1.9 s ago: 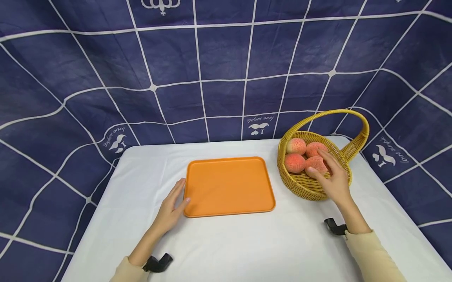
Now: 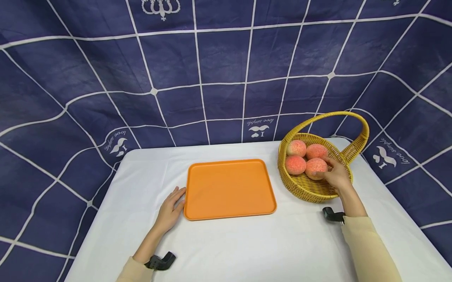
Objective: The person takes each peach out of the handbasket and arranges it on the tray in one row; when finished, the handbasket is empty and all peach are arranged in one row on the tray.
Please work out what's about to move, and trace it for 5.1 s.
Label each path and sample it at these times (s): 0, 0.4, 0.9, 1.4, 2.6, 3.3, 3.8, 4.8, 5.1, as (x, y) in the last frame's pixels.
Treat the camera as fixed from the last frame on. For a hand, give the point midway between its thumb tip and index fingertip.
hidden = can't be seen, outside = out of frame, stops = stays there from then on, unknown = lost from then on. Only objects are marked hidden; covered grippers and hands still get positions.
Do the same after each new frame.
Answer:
pink peach: (316, 168) (316, 169) (320, 166) (313, 169) (207, 177) (195, 182) stops
right hand: (321, 166) (320, 167) (324, 162) (318, 166) (202, 175) (189, 180) (189, 181) (198, 181) (218, 180)

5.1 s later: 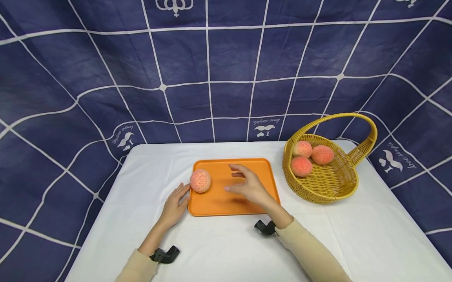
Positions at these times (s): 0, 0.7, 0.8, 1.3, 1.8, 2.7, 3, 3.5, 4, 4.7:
pink peach: (302, 166) (302, 166) (302, 166) (302, 166) (301, 166) (303, 164) (309, 162) (285, 169) (237, 176) (221, 181)
right hand: (224, 178) (307, 155) (310, 155) (306, 158) (303, 164) (306, 161) (313, 160) (288, 169) (236, 174) (218, 180)

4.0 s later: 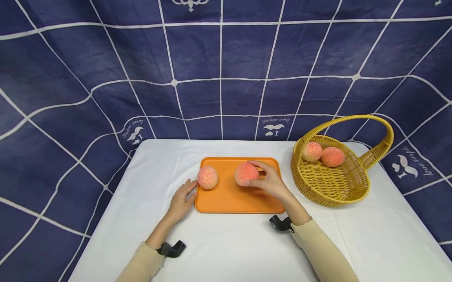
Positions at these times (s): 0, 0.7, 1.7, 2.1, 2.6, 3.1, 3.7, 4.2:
pink peach: (246, 175) (230, 179) stops
right hand: (245, 173) (226, 178) stops

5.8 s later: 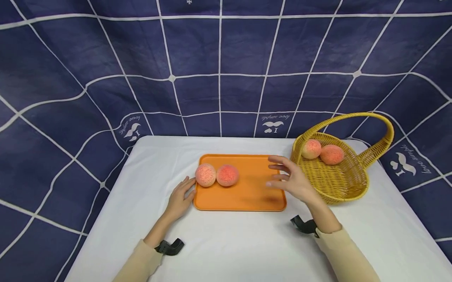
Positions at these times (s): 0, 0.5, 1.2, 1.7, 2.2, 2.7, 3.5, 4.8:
pink peach: (332, 154) (332, 154) (332, 154) (332, 154) (330, 155) (333, 151) (330, 160) (254, 169)
right hand: (266, 171) (333, 144) (342, 139) (337, 147) (333, 151) (335, 147) (334, 156) (253, 167)

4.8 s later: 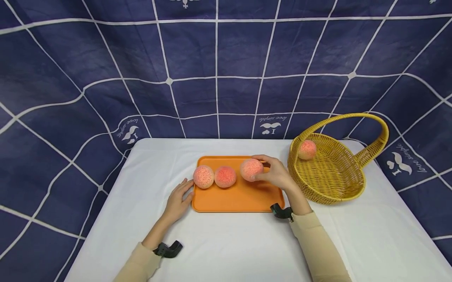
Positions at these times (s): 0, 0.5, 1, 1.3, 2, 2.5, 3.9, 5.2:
pink peach: (307, 150) (307, 150) (307, 150) (307, 150) (307, 150) (307, 150) (307, 149) (329, 152)
right hand: (251, 168) (246, 173) (245, 175) (245, 175) (262, 165) (327, 148) (308, 147) (334, 148)

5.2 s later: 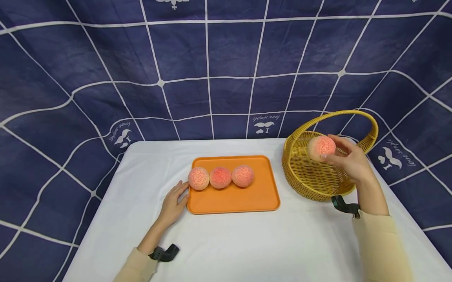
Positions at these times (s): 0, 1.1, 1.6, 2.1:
pink peach: (321, 149) (267, 173) stops
right hand: (326, 145) (270, 171) (267, 173) (265, 173)

